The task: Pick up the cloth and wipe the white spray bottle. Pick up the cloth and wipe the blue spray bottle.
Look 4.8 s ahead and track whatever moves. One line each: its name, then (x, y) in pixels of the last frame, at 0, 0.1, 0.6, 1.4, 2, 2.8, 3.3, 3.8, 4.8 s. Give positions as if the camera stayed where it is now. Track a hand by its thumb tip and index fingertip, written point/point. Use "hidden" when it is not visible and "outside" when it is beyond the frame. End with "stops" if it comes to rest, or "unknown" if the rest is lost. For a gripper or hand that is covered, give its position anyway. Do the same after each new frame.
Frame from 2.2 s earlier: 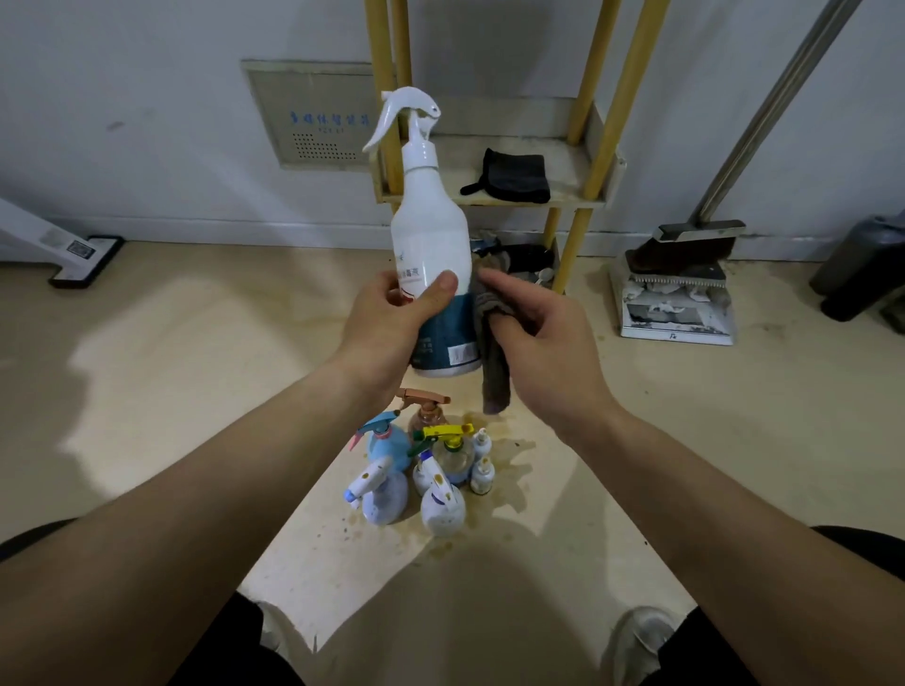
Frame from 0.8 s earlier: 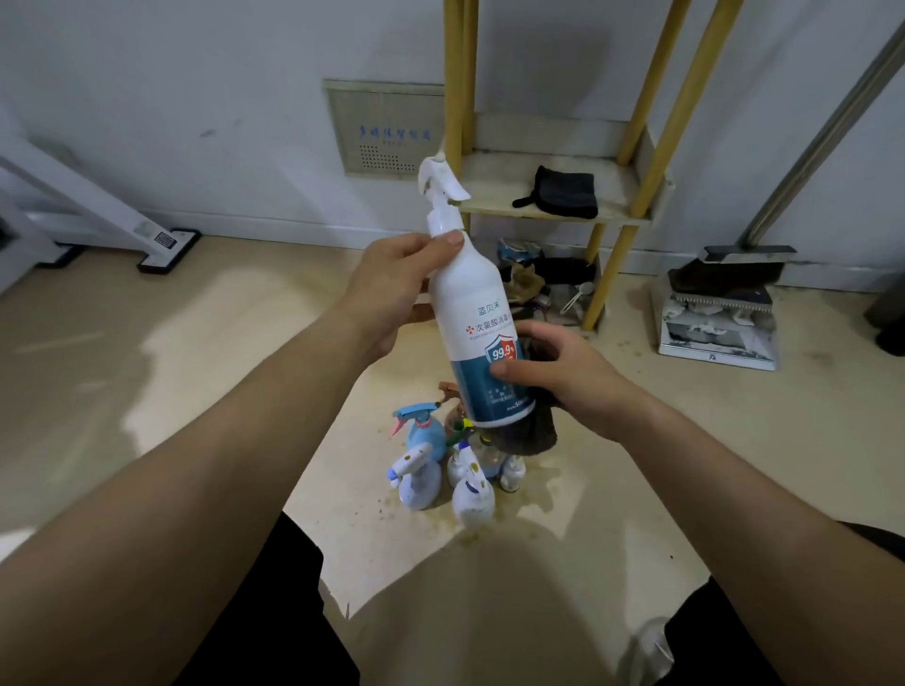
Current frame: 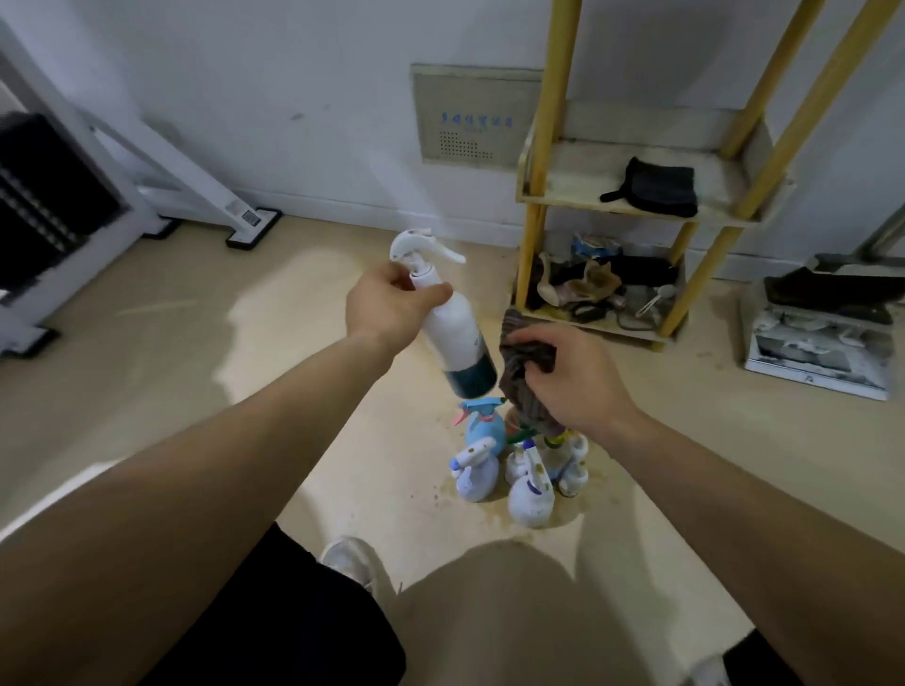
white spray bottle with teal label: (451, 325) (418, 337) (390, 332) (454, 346) stops
blue spray bottle with pink trim: (485, 429) (485, 429) (485, 429) (485, 429) (486, 429) (472, 361) (588, 401) (592, 380) (590, 365)
dark grey-brown cloth: (525, 368) (503, 362) (482, 360) (521, 355) (592, 387) (604, 337) (645, 321) (699, 331) (646, 338)
left hand: (448, 282)/(427, 282) (429, 301)/(411, 300) (398, 351)/(383, 347) (428, 400)/(420, 407) (483, 407)/(474, 400) (480, 319)/(474, 310) (597, 299)/(594, 291) (612, 288)/(612, 275) (584, 246)/(583, 235)
right hand: (533, 364)/(509, 337) (513, 354)/(490, 330) (490, 349)/(473, 335) (534, 345)/(510, 330) (610, 377)/(585, 362) (629, 314)/(598, 279) (636, 336)/(642, 262) (721, 303)/(696, 276) (637, 327)/(621, 295)

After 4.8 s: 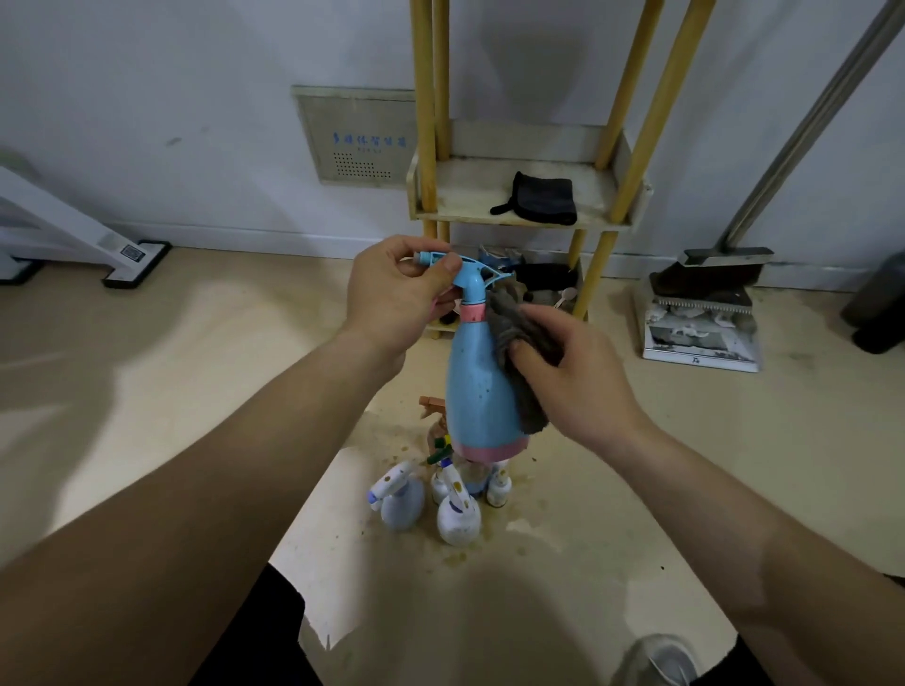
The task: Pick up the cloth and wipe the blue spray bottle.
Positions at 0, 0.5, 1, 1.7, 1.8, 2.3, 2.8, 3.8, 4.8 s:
blue spray bottle with pink trim: (481, 378) (473, 378) (473, 380) (496, 386) (500, 390) (515, 371) (516, 346) (485, 302) (517, 292)
dark grey-brown cloth: (520, 347) (482, 330) (482, 316) (507, 331) (512, 331) (556, 309) (546, 298) (537, 318) (566, 315)
left hand: (453, 262)/(449, 251) (445, 261)/(443, 257) (434, 263)/(433, 264) (455, 272)/(452, 275) (465, 271)/(461, 280) (488, 287)/(511, 292) (513, 317)/(524, 315) (468, 271)/(480, 275) (505, 311)/(505, 292)
right hand: (511, 337)/(492, 307) (493, 356)/(481, 309) (491, 369)/(475, 319) (492, 348)/(491, 301) (492, 347)/(499, 298) (527, 312)/(539, 289) (538, 299)/(532, 258) (525, 315)/(516, 288) (563, 300)/(552, 266)

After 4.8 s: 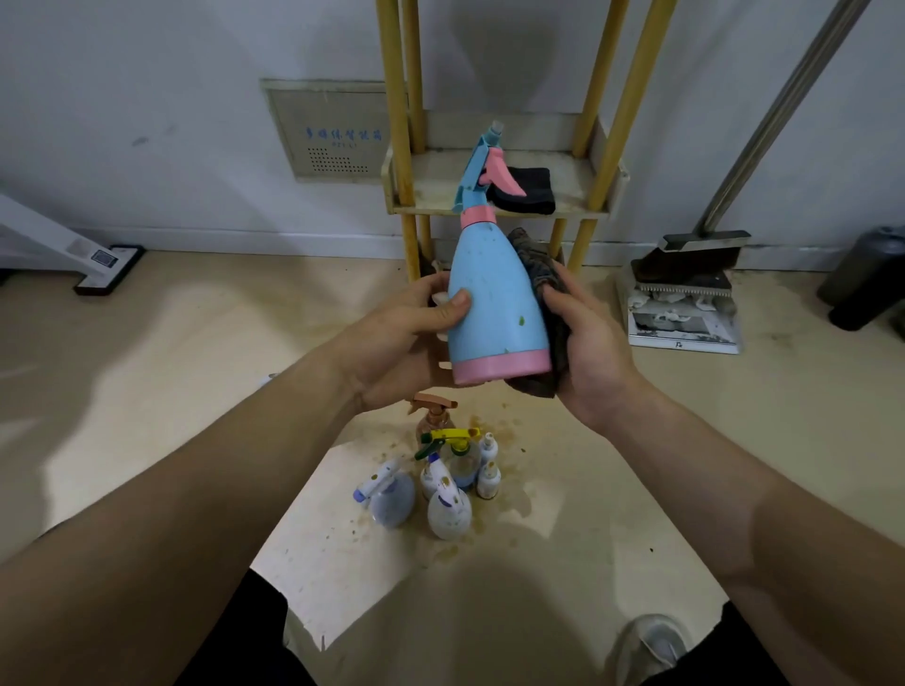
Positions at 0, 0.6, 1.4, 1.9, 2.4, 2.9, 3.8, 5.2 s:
blue spray bottle with pink trim: (492, 283) (465, 289) (467, 279) (462, 272) (477, 261) (485, 287) (459, 265) (474, 282)
dark grey-brown cloth: (543, 304) (494, 278) (521, 307) (512, 302) (532, 324) (524, 272) (522, 323) (521, 352)
left hand: (481, 302)/(481, 284) (475, 302)/(466, 269) (469, 288)/(445, 265) (465, 278)/(444, 257) (469, 283)/(468, 273) (495, 314)/(470, 287) (468, 263)/(452, 274) (454, 252)/(447, 239)
right hand: (539, 290)/(527, 255) (495, 316)/(479, 258) (516, 302)/(511, 261) (508, 311)/(510, 255) (534, 304)/(523, 256) (524, 299)/(512, 233) (527, 297)/(521, 260) (538, 305)/(528, 270)

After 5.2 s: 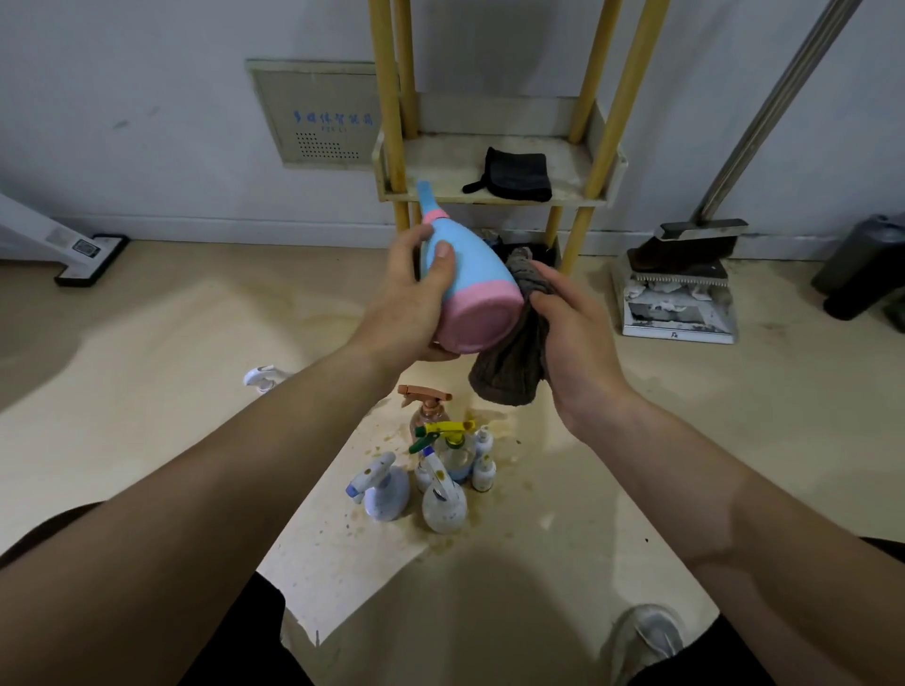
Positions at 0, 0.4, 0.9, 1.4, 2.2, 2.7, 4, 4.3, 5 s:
blue spray bottle with pink trim: (468, 272) (499, 292) (488, 310) (466, 317) (491, 315) (481, 297) (492, 328) (482, 337) (500, 278)
dark grey-brown cloth: (518, 344) (542, 351) (546, 246) (508, 269) (547, 284) (535, 275) (539, 278) (531, 296) (538, 380)
left hand: (448, 239)/(441, 226) (490, 346)/(496, 241) (516, 347)/(493, 255) (510, 338)/(482, 272) (504, 345)/(486, 271) (508, 326)/(474, 241) (492, 359)/(494, 296) (473, 354)/(470, 297) (495, 314)/(476, 244)
right hand: (535, 295)/(525, 259) (569, 285)/(541, 275) (560, 263)/(535, 216) (542, 284)/(503, 248) (556, 276)/(552, 235) (533, 281)/(547, 230) (561, 281)/(533, 254) (494, 386)/(496, 287) (490, 299)/(518, 271)

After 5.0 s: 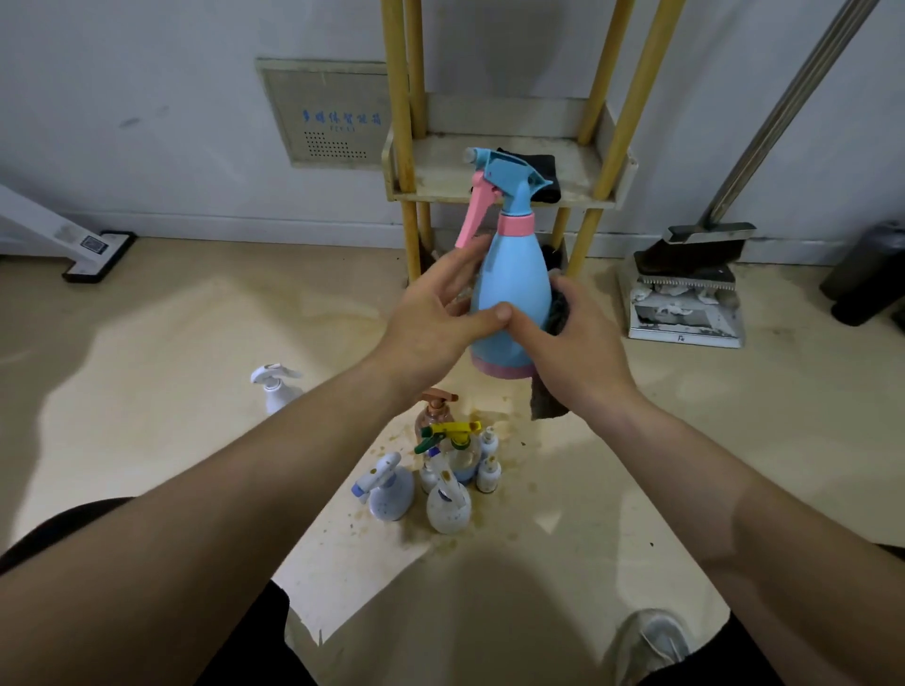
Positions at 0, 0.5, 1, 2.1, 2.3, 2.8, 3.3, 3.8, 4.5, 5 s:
blue spray bottle with pink trim: (512, 279) (511, 289) (501, 279) (510, 282) (492, 273) (522, 280) (517, 285) (506, 277) (490, 254) (465, 333)
dark grey-brown cloth: (549, 382) (562, 314) (543, 282) (542, 245) (523, 252) (574, 252) (545, 235) (500, 254) (511, 363) (509, 312)
left hand: (507, 315)/(488, 244) (509, 293)/(506, 237) (472, 266)/(485, 233) (504, 282)/(493, 230) (512, 287)/(486, 233) (543, 348)/(526, 265) (530, 335)/(507, 268) (517, 346)/(484, 269) (514, 316)/(453, 245) (477, 257)/(453, 294)
right hand: (502, 300)/(530, 272) (554, 270)/(545, 239) (540, 282)/(544, 232) (542, 279)/(530, 223) (525, 292)/(515, 232) (569, 260)/(562, 210) (557, 268)/(534, 222) (520, 323)/(467, 288) (531, 308)/(528, 269) (510, 326)/(494, 280)

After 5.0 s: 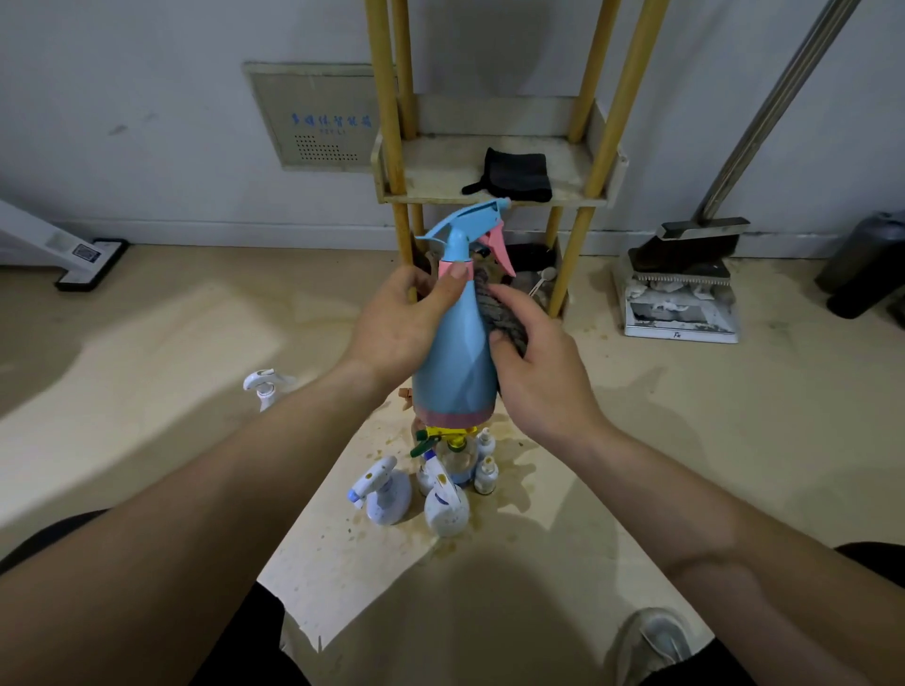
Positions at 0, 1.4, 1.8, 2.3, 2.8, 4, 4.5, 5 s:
blue spray bottle with pink trim: (455, 337) (480, 356) (509, 366) (484, 386) (460, 355) (449, 323) (456, 326) (405, 299)
dark grey-brown cloth: (499, 314) (515, 298) (540, 297) (527, 323) (496, 325) (481, 305) (517, 413) (442, 321)
left hand: (465, 259)/(443, 297) (493, 287)/(470, 280) (480, 305)/(475, 292) (488, 306)/(475, 287) (453, 263)/(445, 264) (413, 238)/(406, 246) (408, 241)/(400, 246) (374, 242)/(358, 250)
right hand: (500, 328)/(484, 282) (490, 310)/(487, 264) (500, 298)/(505, 274) (486, 315)/(488, 289) (495, 306)/(477, 282) (499, 327)/(479, 287) (527, 337)/(500, 331) (465, 404)/(431, 366)

